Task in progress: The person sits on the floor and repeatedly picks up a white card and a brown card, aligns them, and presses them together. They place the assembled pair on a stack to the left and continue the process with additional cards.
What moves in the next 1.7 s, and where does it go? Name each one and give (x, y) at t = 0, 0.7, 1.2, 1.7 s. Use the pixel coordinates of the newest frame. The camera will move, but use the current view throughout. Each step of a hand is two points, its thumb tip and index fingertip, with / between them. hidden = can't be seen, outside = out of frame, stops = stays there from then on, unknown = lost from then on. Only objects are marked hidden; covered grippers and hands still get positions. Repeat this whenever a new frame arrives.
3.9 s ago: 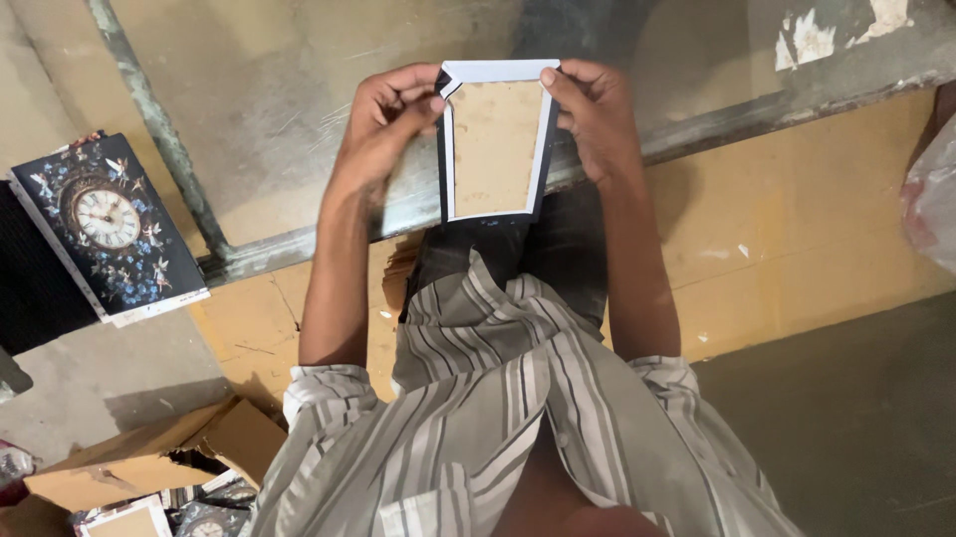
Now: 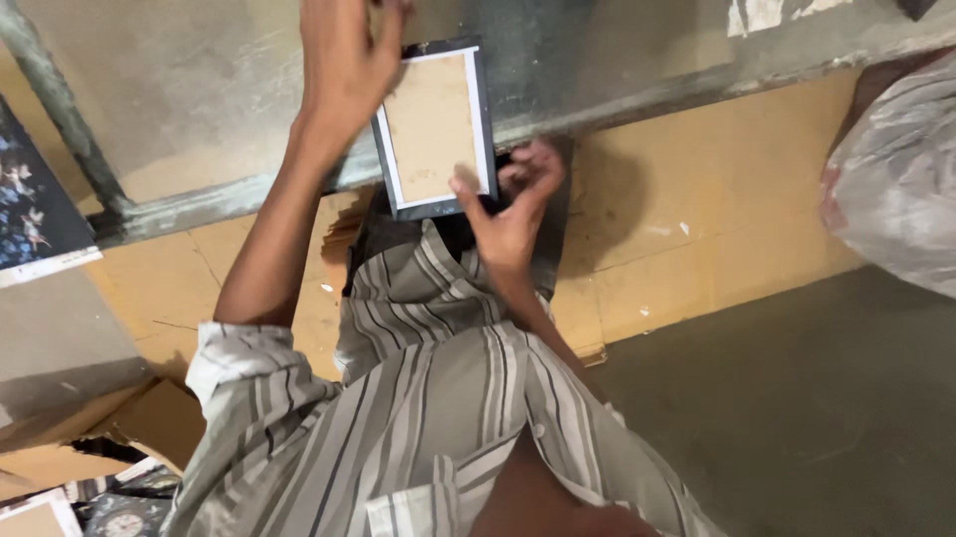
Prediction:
brown card with black and white border: (433, 128) (495, 161) (460, 173) hidden
left hand: (400, 16)/(400, 16) (493, 114)/(529, 80) (449, 118)/(466, 81) unknown
right hand: (455, 175)/(536, 133) (516, 206)/(543, 178) (510, 196)/(534, 167) (510, 155)/(533, 111)

